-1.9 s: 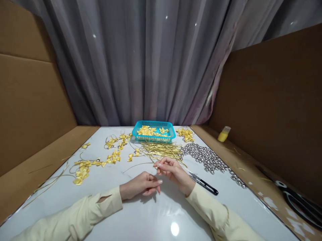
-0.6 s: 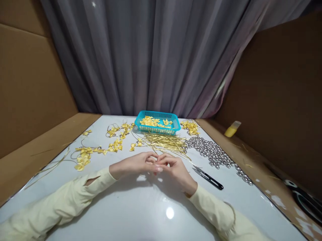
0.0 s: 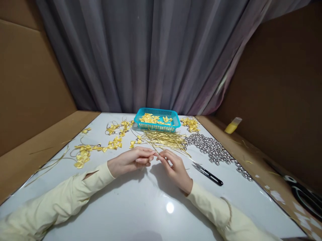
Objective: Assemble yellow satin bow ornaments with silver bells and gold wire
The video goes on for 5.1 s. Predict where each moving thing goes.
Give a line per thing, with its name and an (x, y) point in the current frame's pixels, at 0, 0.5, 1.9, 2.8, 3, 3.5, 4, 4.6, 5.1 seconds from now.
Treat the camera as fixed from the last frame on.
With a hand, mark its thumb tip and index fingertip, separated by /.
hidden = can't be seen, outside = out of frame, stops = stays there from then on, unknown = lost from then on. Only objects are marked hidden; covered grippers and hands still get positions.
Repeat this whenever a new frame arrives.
left hand: (157, 155)/(154, 158) (156, 155)/(155, 160) (157, 156)/(159, 162) (156, 163)/(157, 169) (158, 162)/(157, 168) (158, 156)/(158, 164) (155, 154)/(155, 159) (157, 156)/(156, 163) (155, 156)/(155, 163)
right hand: (160, 157)/(158, 163) (161, 157)/(162, 147) (162, 159)/(160, 166) (160, 163)/(160, 169) (161, 159)/(159, 164) (158, 160)/(157, 164) (158, 159)/(158, 165) (159, 160)/(154, 163) (161, 163)/(157, 167)

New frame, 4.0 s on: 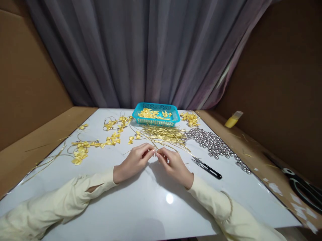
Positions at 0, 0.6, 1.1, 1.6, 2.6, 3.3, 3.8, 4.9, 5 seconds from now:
thin gold wire: (155, 151) (156, 153) (155, 153) (155, 151) (160, 150) (162, 152) (160, 152) (164, 152) (164, 153)
left hand: (155, 150)/(155, 155) (156, 151)/(156, 158) (155, 151)/(155, 158) (155, 151)/(154, 156) (163, 152)/(158, 159) (160, 151)/(157, 156) (159, 152)/(160, 156) (162, 154)/(164, 160) (163, 156)/(166, 160)
right hand: (157, 154)/(158, 160) (159, 156)/(154, 159) (160, 158)/(157, 163) (157, 156)/(155, 159) (163, 150)/(159, 151) (164, 159)/(165, 149) (162, 155)/(163, 160) (166, 152)/(168, 159) (165, 153)/(168, 159)

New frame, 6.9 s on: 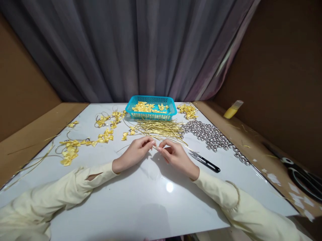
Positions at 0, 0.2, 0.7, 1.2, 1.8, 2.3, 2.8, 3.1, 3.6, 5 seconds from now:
left hand: (155, 142)/(155, 149) (155, 142)/(156, 149) (156, 144)/(155, 151) (156, 146)/(157, 152) (156, 146)/(156, 152) (155, 145)/(155, 151) (156, 147)/(156, 153) (157, 146)/(155, 154) (157, 145)/(155, 153) (158, 145)/(159, 143)
right hand: (157, 148)/(160, 151) (157, 147)/(157, 148) (157, 148)/(160, 152) (159, 149)/(156, 154) (159, 151)/(159, 158) (159, 152)/(157, 155) (159, 152)/(157, 157) (156, 151)/(158, 154) (161, 149)/(159, 152) (164, 148)/(161, 151)

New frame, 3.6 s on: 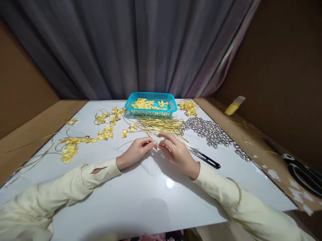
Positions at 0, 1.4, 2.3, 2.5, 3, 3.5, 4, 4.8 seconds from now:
left hand: (158, 142)/(156, 150) (158, 142)/(159, 140) (159, 147)/(158, 151) (159, 148)/(157, 152) (157, 149)/(157, 153) (157, 146)/(158, 151) (159, 144)/(160, 148) (161, 146)/(160, 151)

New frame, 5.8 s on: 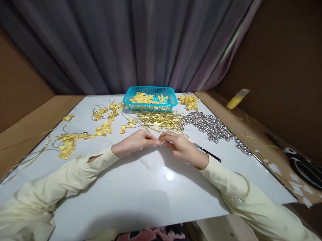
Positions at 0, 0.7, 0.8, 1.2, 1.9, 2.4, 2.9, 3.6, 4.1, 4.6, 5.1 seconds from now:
left hand: (160, 143)/(159, 147) (161, 143)/(159, 148) (161, 143)/(159, 147) (160, 141)/(162, 144) (160, 141)/(162, 145) (160, 141)/(161, 145) (159, 140)/(160, 145) (157, 137)/(157, 141) (162, 146)/(165, 140) (159, 142)/(160, 139) (158, 144)/(158, 139)
right hand: (165, 142)/(158, 145) (166, 142)/(159, 145) (166, 141)/(160, 145) (167, 141)/(161, 143) (159, 138)/(163, 150) (161, 140)/(166, 150) (162, 140)/(165, 149) (165, 135)/(163, 144) (161, 139)/(161, 148) (162, 135)/(159, 147) (162, 147)/(153, 147)

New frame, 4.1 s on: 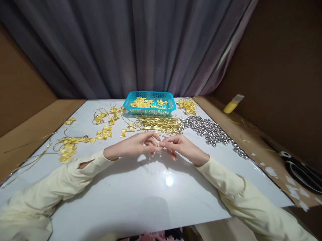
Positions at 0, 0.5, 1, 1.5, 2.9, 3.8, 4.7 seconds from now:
left hand: (161, 149)/(164, 144) (158, 146)/(159, 143) (157, 148)/(157, 142) (156, 146)/(156, 142) (156, 143)/(155, 140) (152, 143)/(155, 140) (155, 141)/(154, 136)
right hand: (160, 143)/(160, 152) (161, 139)/(158, 151) (161, 151)/(152, 150) (162, 150)/(157, 153) (161, 147)/(158, 150) (166, 150)/(160, 154) (162, 153)/(156, 155)

